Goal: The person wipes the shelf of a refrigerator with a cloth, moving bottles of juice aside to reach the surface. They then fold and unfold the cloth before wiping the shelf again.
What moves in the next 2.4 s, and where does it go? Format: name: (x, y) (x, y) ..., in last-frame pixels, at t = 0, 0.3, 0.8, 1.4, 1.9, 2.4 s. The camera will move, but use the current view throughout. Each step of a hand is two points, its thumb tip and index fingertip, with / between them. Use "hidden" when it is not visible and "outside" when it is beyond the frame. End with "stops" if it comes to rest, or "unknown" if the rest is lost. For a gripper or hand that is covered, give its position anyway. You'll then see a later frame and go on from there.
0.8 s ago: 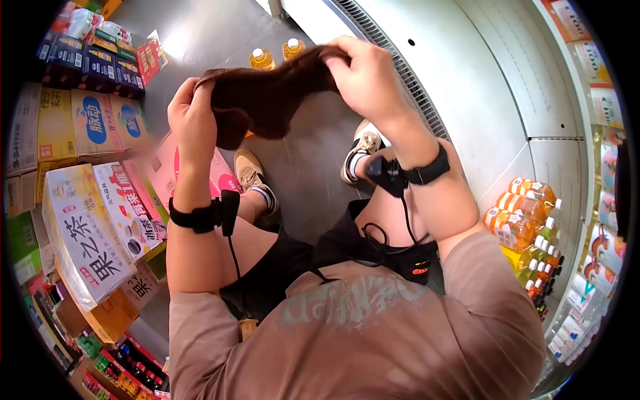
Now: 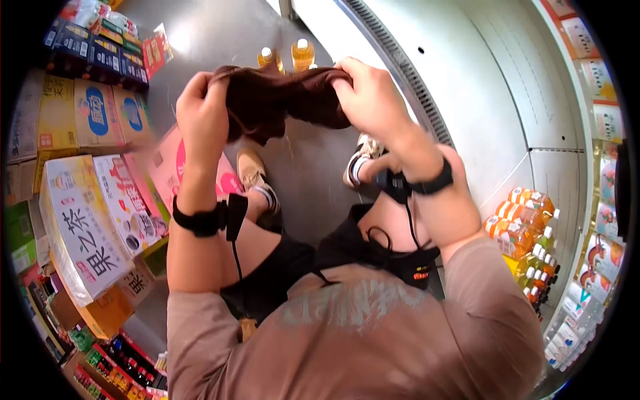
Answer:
dark brown cloth: (280, 98) (281, 89) (250, 112) (234, 105) (196, 109) (112, 113)
left hand: (218, 75)/(223, 84) (218, 74)/(224, 83) (191, 76)/(211, 74) (185, 84)/(206, 82) (146, 98)/(162, 87) (107, 114)/(114, 107)
right hand: (339, 74)/(338, 71) (341, 64)/(341, 61) (310, 158)/(310, 147) (304, 153)/(302, 149) (314, 93)/(340, 93) (282, 70)/(292, 57)

